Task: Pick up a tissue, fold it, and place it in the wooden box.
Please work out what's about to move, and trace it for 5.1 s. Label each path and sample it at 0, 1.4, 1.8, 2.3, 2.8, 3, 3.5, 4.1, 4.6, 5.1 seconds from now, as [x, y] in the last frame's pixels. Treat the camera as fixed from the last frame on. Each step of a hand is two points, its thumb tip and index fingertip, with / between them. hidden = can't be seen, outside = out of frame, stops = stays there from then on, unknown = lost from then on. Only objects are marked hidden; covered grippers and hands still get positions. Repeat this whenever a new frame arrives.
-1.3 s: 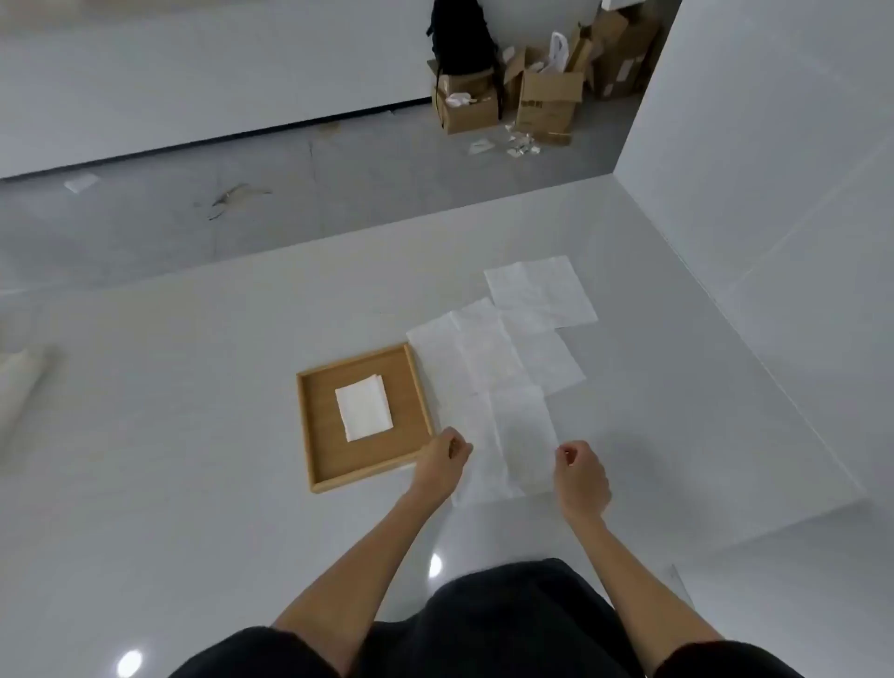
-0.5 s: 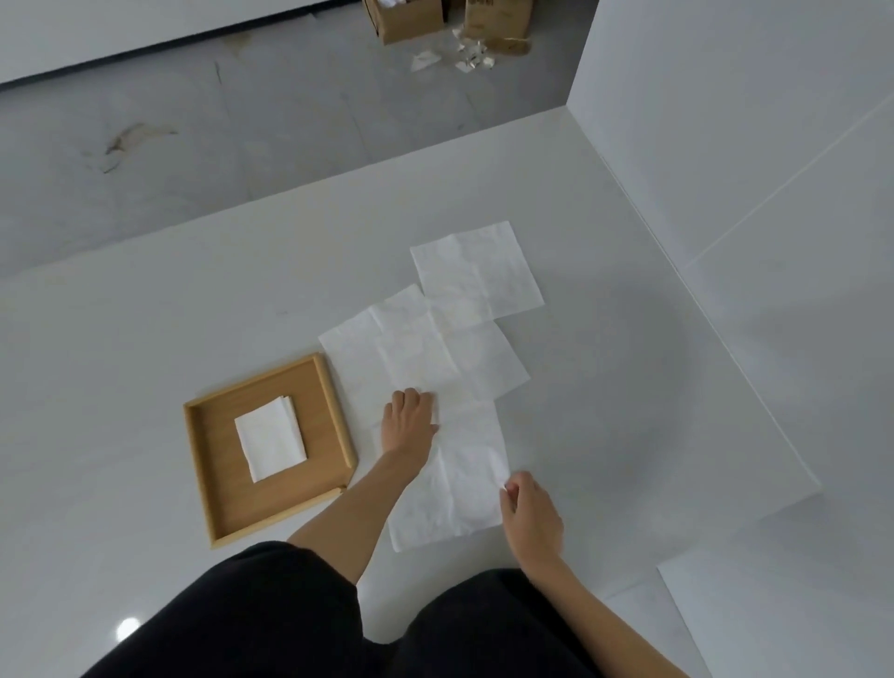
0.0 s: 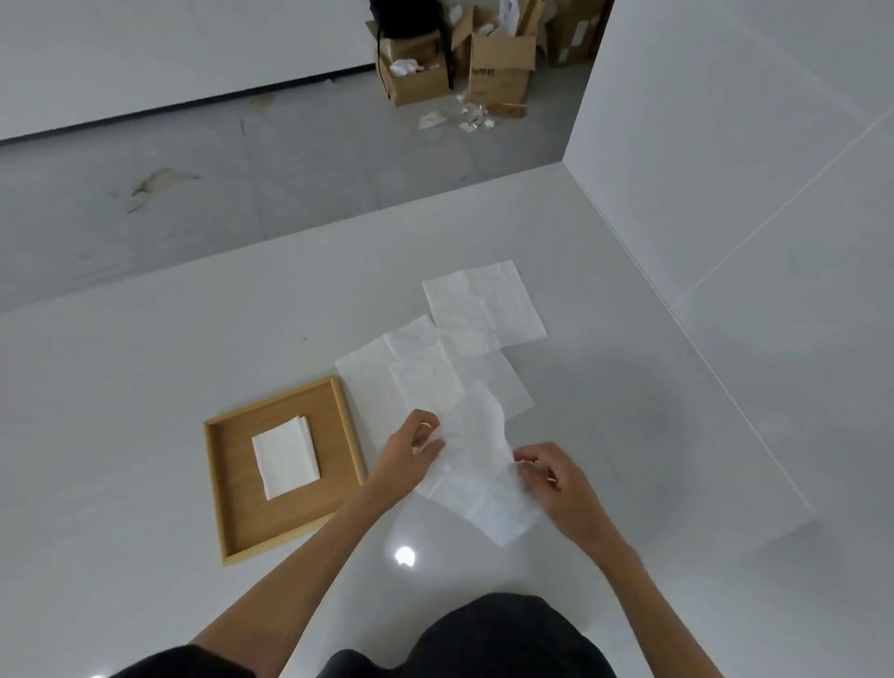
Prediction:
white paper tissue: [475, 464] [140, 498] [91, 450] [113, 386] [179, 364] [159, 377] [97, 390] [40, 358] [47, 345] [30, 307]
left hand: [442, 441]/[437, 432] outside outside outside [179, 399]/[157, 322] [153, 364]/[170, 340] [5, 317]/[81, 325] outside outside outside
right hand: [523, 468]/[511, 463] [278, 383]/[240, 335] [260, 367]/[219, 340] [251, 302]/[249, 292] [109, 293]/[104, 300] [42, 301]/[20, 325] outside/[38, 98] [63, 276]/[46, 148] [103, 262]/[63, 207] [101, 225]/[105, 221]

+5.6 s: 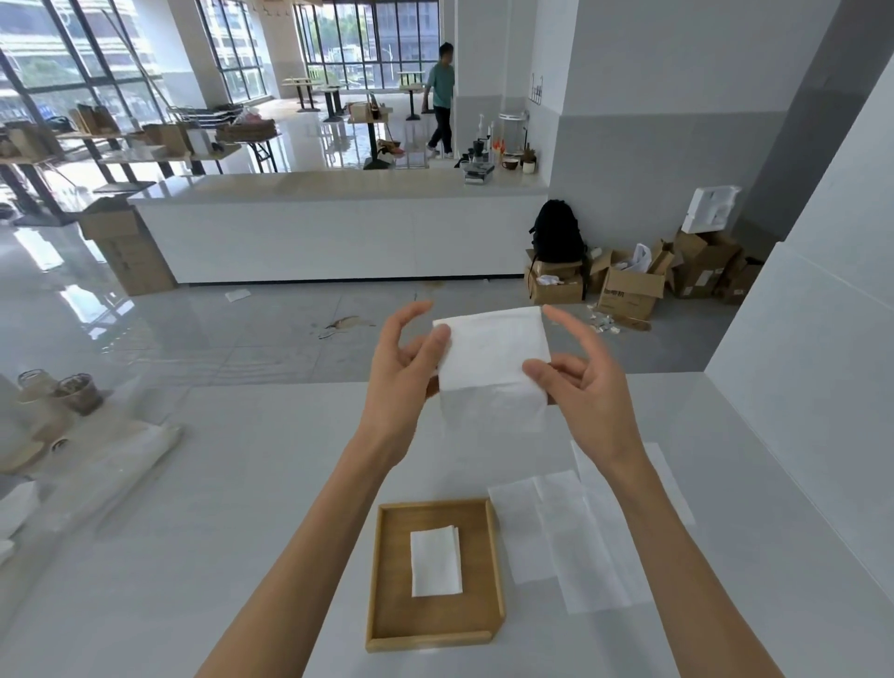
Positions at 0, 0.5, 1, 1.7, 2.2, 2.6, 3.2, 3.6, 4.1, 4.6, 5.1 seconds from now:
white paper tissue: [492, 370] [483, 374] [492, 378] [489, 374] [507, 424] [479, 443] [491, 448] [470, 431] [468, 425] [476, 437] [461, 441]
left hand: [447, 331]/[440, 308] [462, 368]/[465, 349] [463, 373]/[465, 372] [446, 368]/[468, 368] [486, 390]/[489, 378] unknown
right hand: [527, 359]/[545, 304] [511, 390]/[514, 355] [523, 363]/[523, 354] [519, 375]/[532, 333] [509, 371]/[506, 346] [503, 386]/[499, 383] [503, 396]/[500, 396] [496, 454]/[501, 439] [498, 451]/[494, 446] [493, 421]/[494, 429] [481, 437]/[486, 413]

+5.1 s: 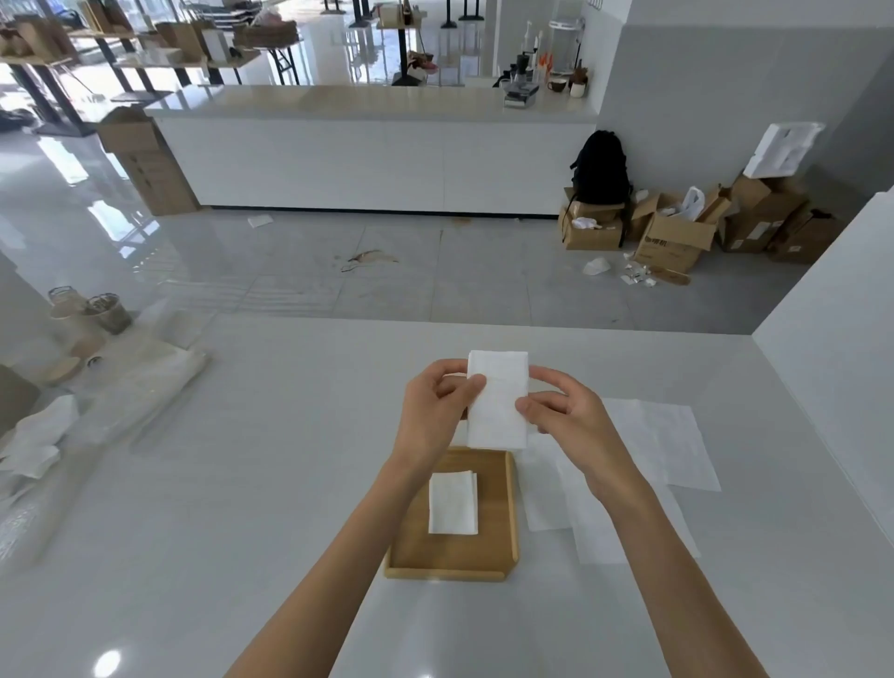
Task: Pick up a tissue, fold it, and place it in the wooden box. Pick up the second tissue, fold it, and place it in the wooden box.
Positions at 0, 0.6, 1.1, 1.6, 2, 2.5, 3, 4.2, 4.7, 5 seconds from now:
white paper tissue: [497, 400] [462, 451] [458, 511] [455, 511] [453, 505] [447, 500] stops
white paper tissue: [658, 443] [658, 443] [658, 443] [658, 443] [658, 443] [658, 443] [658, 443] [667, 439] [667, 432] [602, 478]
left hand: [479, 377]/[478, 370] [424, 473]/[446, 460] [441, 508]/[454, 484] [434, 517]/[442, 482] [436, 513]/[436, 474] [548, 441]/[547, 434] [551, 438]/[548, 433] [626, 407]/[622, 405] [634, 409]/[636, 424] [547, 435]/[549, 426]
right hand: [518, 396]/[525, 370] [475, 447]/[472, 443] [471, 497]/[466, 488] [466, 505]/[463, 484] [469, 496]/[472, 472] [610, 488]/[617, 493] [618, 490]/[617, 492] [724, 465]/[724, 465] [718, 372]/[708, 367] [652, 431]/[635, 398]

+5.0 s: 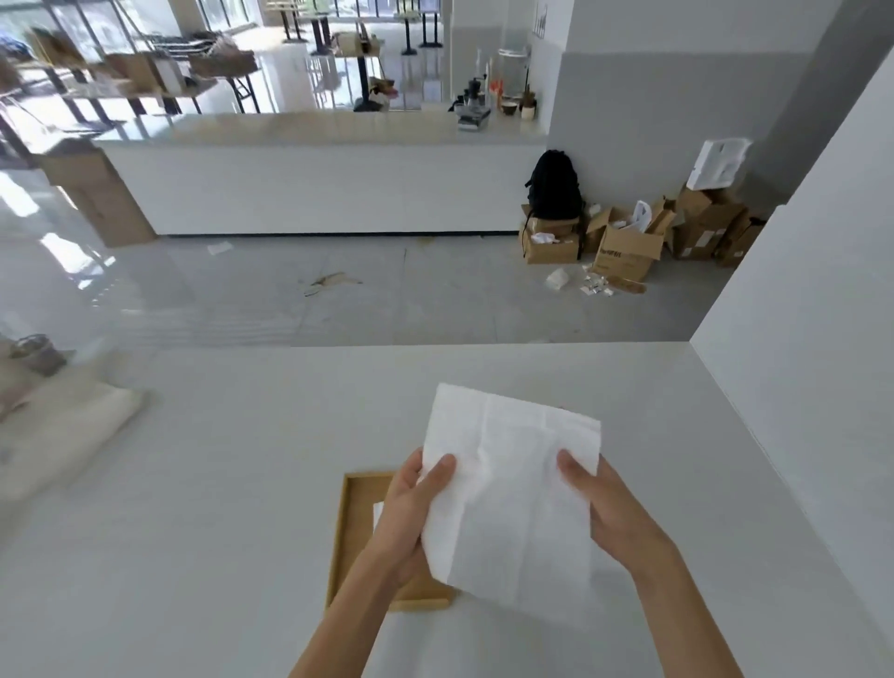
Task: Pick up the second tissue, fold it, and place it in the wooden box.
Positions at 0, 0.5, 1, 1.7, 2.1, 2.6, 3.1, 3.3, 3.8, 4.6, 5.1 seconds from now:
white paper tissue: [513, 500] [412, 541] [430, 484] [442, 418] [438, 411] [444, 414] [456, 429] [448, 413] [439, 402] [446, 404] [437, 391]
left hand: [454, 461]/[462, 451] [339, 500]/[344, 506] [368, 450]/[376, 437] [361, 394]/[380, 400] [354, 394]/[369, 395] [328, 414]/[370, 367] [432, 397]/[443, 393] [419, 385]/[429, 375] [392, 378]/[404, 363] [409, 379]/[408, 360] [401, 388]/[405, 377]
right hand: [548, 452]/[544, 417] [448, 481]/[467, 427] [488, 447]/[491, 403] [520, 393]/[517, 358] [532, 383]/[508, 381] [501, 365]/[492, 335] [494, 335]/[502, 290] [491, 380]/[474, 376] [470, 371]/[463, 359] [513, 333]/[485, 326] [467, 375]/[465, 348]

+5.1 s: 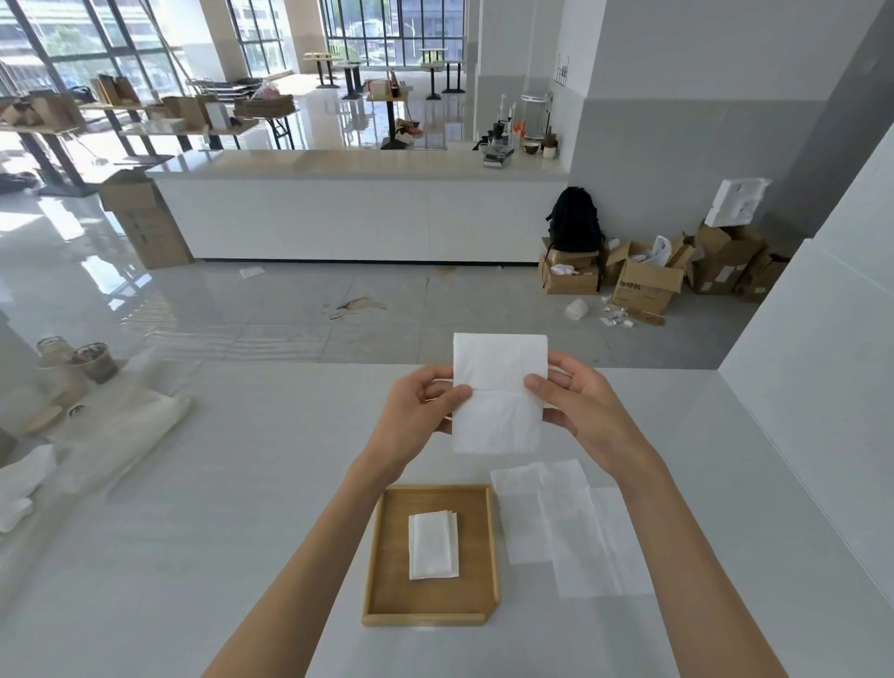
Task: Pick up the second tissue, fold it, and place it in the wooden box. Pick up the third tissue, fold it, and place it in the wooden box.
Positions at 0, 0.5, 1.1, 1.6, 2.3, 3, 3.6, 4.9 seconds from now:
white paper tissue: [499, 393] [504, 392] [487, 400] [444, 485] [433, 550] [434, 552] [434, 545] [430, 546]
left hand: [467, 388]/[468, 379] [454, 380]/[461, 369] [455, 389]/[455, 382] [423, 467]/[427, 475] [421, 547]/[415, 531] [418, 558]/[424, 530] [424, 566]/[418, 513] [552, 495]/[549, 485]
right hand: [528, 378]/[524, 354] [540, 383]/[520, 381] [539, 370]/[513, 361] [443, 425]/[434, 403] [443, 556]/[448, 516] [447, 556]/[440, 530] [447, 557]/[450, 515] [660, 561]/[663, 561]

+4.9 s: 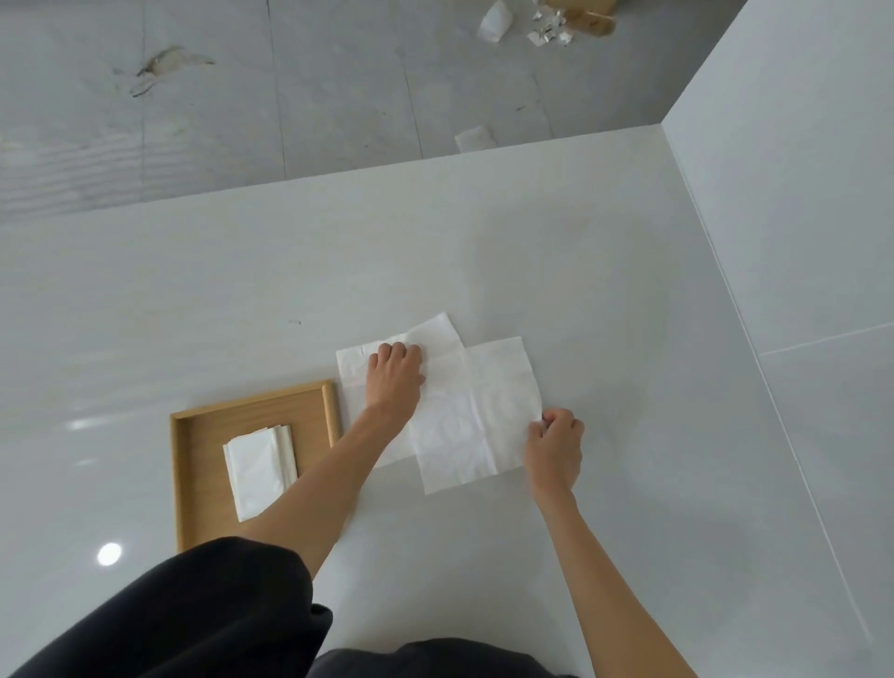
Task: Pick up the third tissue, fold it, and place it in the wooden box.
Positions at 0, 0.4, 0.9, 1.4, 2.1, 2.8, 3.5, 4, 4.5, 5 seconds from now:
white paper tissue: [475, 414] [480, 411] [485, 430] [511, 480] outside outside hidden hidden hidden hidden
left hand: [416, 371]/[413, 356] [408, 368]/[415, 361] [420, 373]/[426, 376] [419, 479]/[429, 420] [122, 674]/[131, 611] outside unknown
right hand: [542, 428]/[547, 424] [548, 430]/[550, 426] [553, 452]/[553, 439] [573, 441]/[523, 420] [347, 611]/[354, 472] outside/[14, 495] unknown

